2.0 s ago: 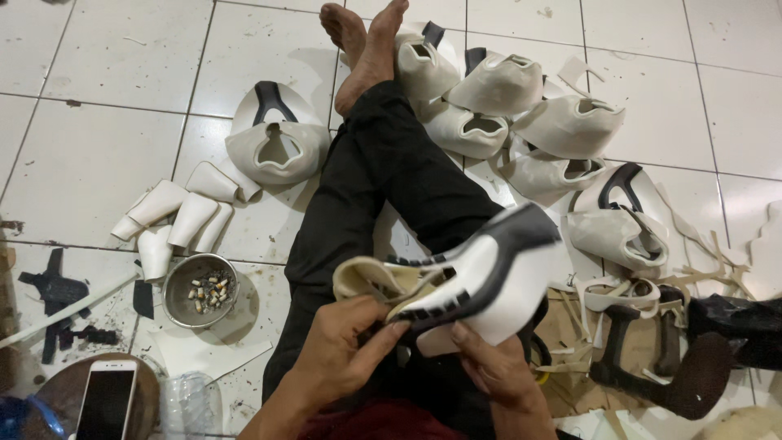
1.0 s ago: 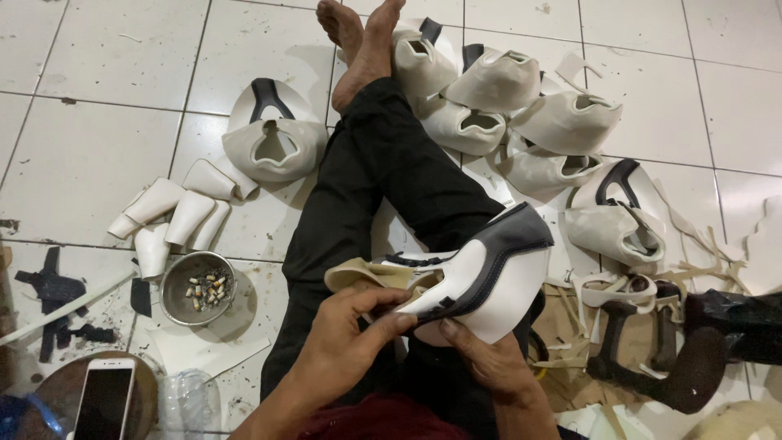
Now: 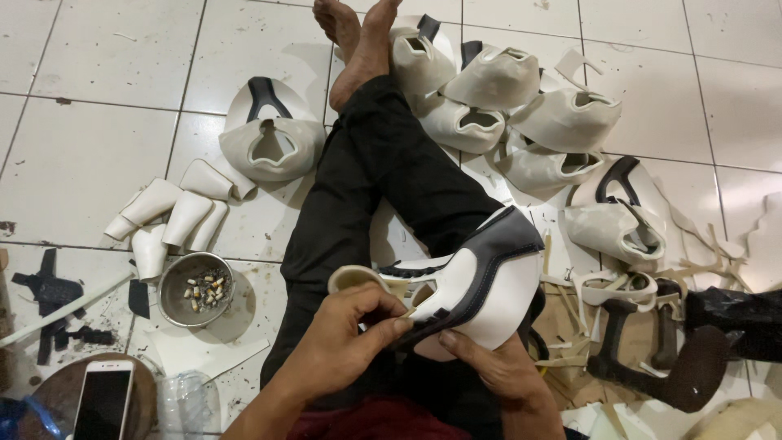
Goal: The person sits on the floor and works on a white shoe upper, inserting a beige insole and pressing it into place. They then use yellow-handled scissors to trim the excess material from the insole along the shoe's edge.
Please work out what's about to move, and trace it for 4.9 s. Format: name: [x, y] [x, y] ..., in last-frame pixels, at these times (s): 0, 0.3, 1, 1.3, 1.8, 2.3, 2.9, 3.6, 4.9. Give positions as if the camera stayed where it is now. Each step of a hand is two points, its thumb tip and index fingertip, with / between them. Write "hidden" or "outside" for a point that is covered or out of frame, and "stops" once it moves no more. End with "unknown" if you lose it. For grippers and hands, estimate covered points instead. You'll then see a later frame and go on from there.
white shoe upper with dark trim and beige lining: [459, 288] [457, 288] [444, 292] [443, 291] [440, 291] [438, 291] [444, 289] [436, 285] [438, 285]
left hand: [408, 329]/[406, 327] [407, 326]/[420, 308] [402, 309]/[400, 316] [400, 307]/[401, 315] [399, 302]/[401, 311] [396, 299]/[401, 300] [399, 308]/[402, 313] [390, 293]/[389, 300] [413, 319]/[413, 311]
right hand: [447, 345]/[454, 303] [445, 343]/[451, 302] [432, 348]/[434, 316] [432, 349]/[432, 322] [430, 342]/[434, 323] [428, 333]/[427, 305] [445, 331]/[453, 300] [439, 315]/[444, 289] [453, 308]/[458, 281]

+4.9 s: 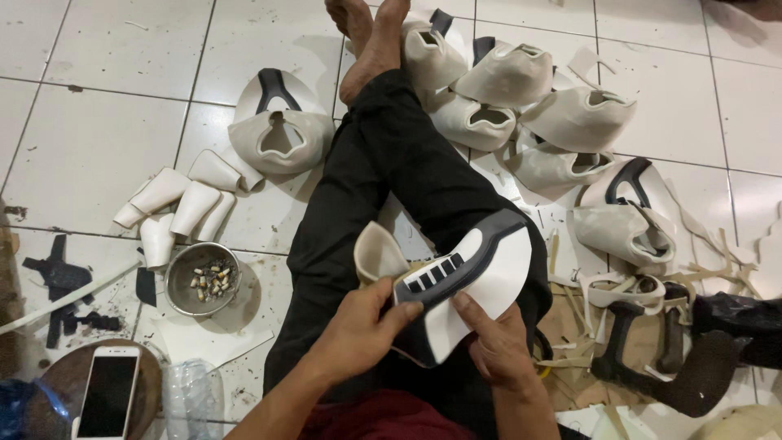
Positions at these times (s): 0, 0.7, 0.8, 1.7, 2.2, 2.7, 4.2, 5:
white shoe upper with dark trim and beige lining: [445, 281] [417, 256] [406, 242] [405, 271] [354, 273] [353, 282] [345, 264] [358, 291]
left hand: [419, 314]/[419, 306] [412, 311]/[392, 315] [407, 300]/[382, 307] [320, 284]/[367, 271] [346, 324]/[353, 294] [346, 325]/[357, 290] [349, 305]/[354, 281] [369, 342]/[376, 300]
right hand: [459, 304]/[464, 277] [471, 306]/[468, 267] [463, 307]/[461, 268] [461, 301]/[444, 270] [448, 323]/[450, 266] [432, 308]/[436, 288] [388, 347]/[403, 324] [414, 355]/[412, 279]

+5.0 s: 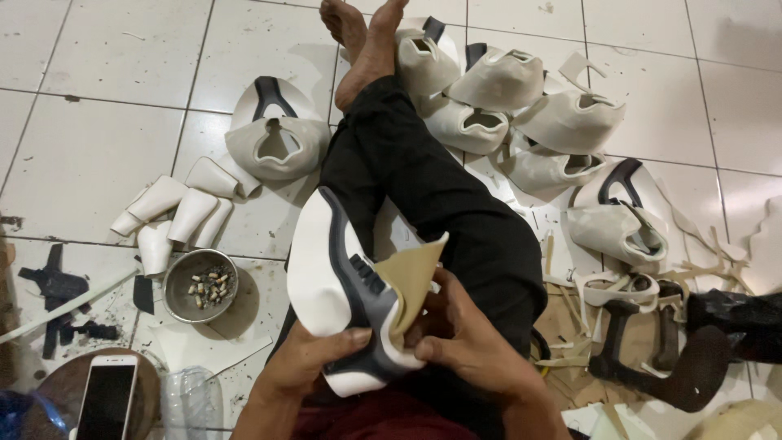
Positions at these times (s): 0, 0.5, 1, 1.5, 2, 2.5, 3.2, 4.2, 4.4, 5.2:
white shoe upper with dark trim and beige lining: [357, 293] [355, 289] [354, 297] [346, 278] [342, 274] [339, 277] [343, 276] [348, 274] [347, 281] [345, 265]
left hand: [368, 344]/[375, 302] [373, 350]/[378, 309] [385, 359]/[389, 336] [369, 320]/[365, 290] [370, 323]/[367, 296] [374, 326]/[373, 298] [360, 312]/[357, 276] [362, 314]/[359, 277] [364, 314]/[362, 279] [370, 316]/[371, 283]
right hand: [413, 355]/[410, 281] [410, 338]/[406, 305] [396, 328]/[389, 305] [426, 319]/[428, 321] [387, 347]/[397, 331] [387, 348]/[398, 338] [400, 341]/[401, 337] [403, 345]/[415, 349] [401, 345]/[424, 353] [394, 332]/[411, 326]

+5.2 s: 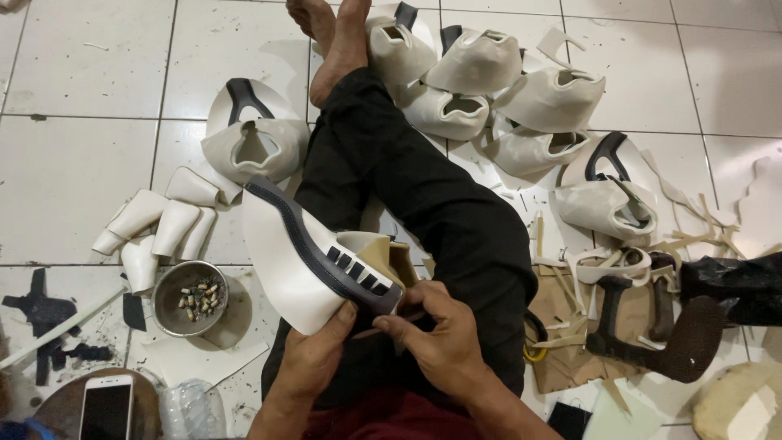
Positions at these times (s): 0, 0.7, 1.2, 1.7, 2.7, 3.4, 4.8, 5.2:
white shoe upper with dark trim and beige lining: [325, 266] [332, 270] [335, 275] [335, 276] [330, 268] [354, 291] [328, 268] [333, 269]
left hand: [355, 315]/[354, 281] [361, 322]/[361, 289] [362, 315]/[363, 279] [368, 325]/[376, 302] [346, 328]/[347, 282] [357, 338]/[356, 300] [335, 307]/[333, 271] [342, 310]/[337, 272]
right hand: [380, 330]/[397, 322] [388, 323]/[391, 315] [393, 328]/[410, 327] [400, 321]/[412, 331] [400, 332]/[415, 334] [423, 339]/[408, 306] [398, 323]/[404, 319] [398, 330]/[402, 299]

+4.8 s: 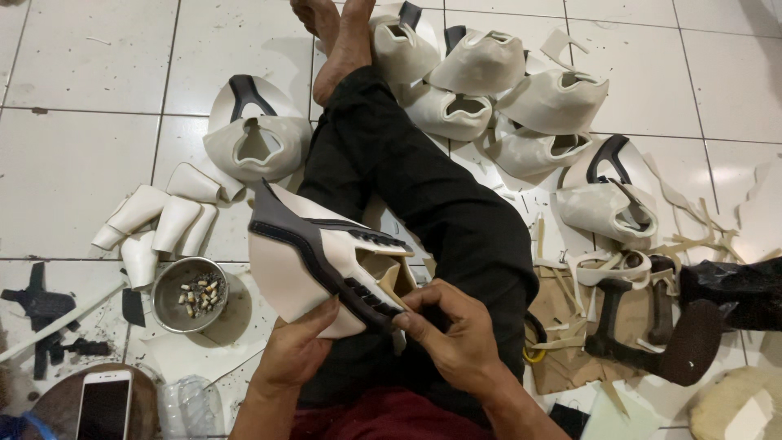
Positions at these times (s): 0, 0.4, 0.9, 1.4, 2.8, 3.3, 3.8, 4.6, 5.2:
white shoe upper with dark trim and beige lining: [330, 266] [335, 268] [342, 271] [355, 286] [345, 273] [355, 273] [356, 274] stops
left hand: [336, 305]/[335, 269] [343, 308]/[338, 271] [349, 317]/[348, 282] [357, 333]/[362, 300] [355, 319]/[355, 284] [361, 321]/[362, 297] [365, 319]/[375, 304] [373, 345]/[369, 305] [368, 328]/[370, 317]
right hand: [400, 322]/[405, 318] [400, 329]/[404, 298] [422, 312]/[397, 294] [407, 309]/[413, 322] [404, 319]/[398, 301] [399, 325]/[403, 314] [409, 318]/[406, 306] [407, 316]/[414, 313] [400, 316]/[390, 310]

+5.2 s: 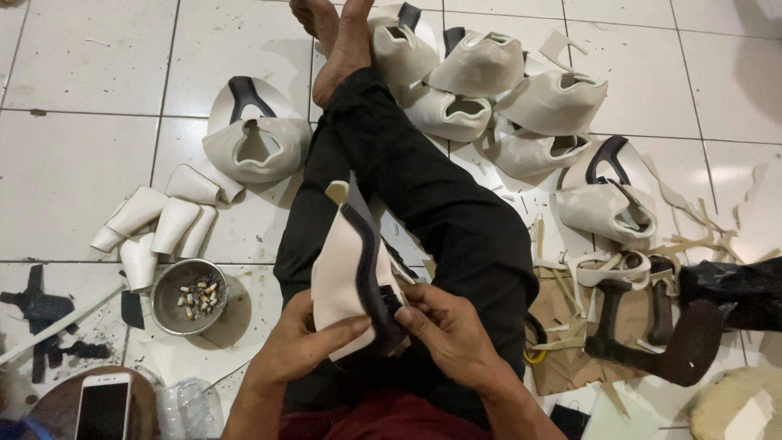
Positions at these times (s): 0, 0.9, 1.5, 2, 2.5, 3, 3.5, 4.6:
white shoe upper with dark trim and beige lining: [362, 276] [366, 279] [375, 267] [364, 274] [362, 275] [340, 302] [294, 253] [358, 311]
left hand: [368, 330]/[371, 320] [343, 313]/[358, 315] [363, 327]/[366, 306] [364, 324]/[358, 333] [363, 336]/[370, 315] [318, 343]/[319, 298] [278, 318]/[283, 312] [277, 326]/[295, 305]
right hand: [400, 319]/[390, 312] [407, 307]/[403, 315] [415, 294]/[410, 292] [411, 300]/[400, 309] [396, 317]/[397, 322] [384, 340]/[389, 342] [425, 283]/[406, 278] [404, 280]/[395, 249]

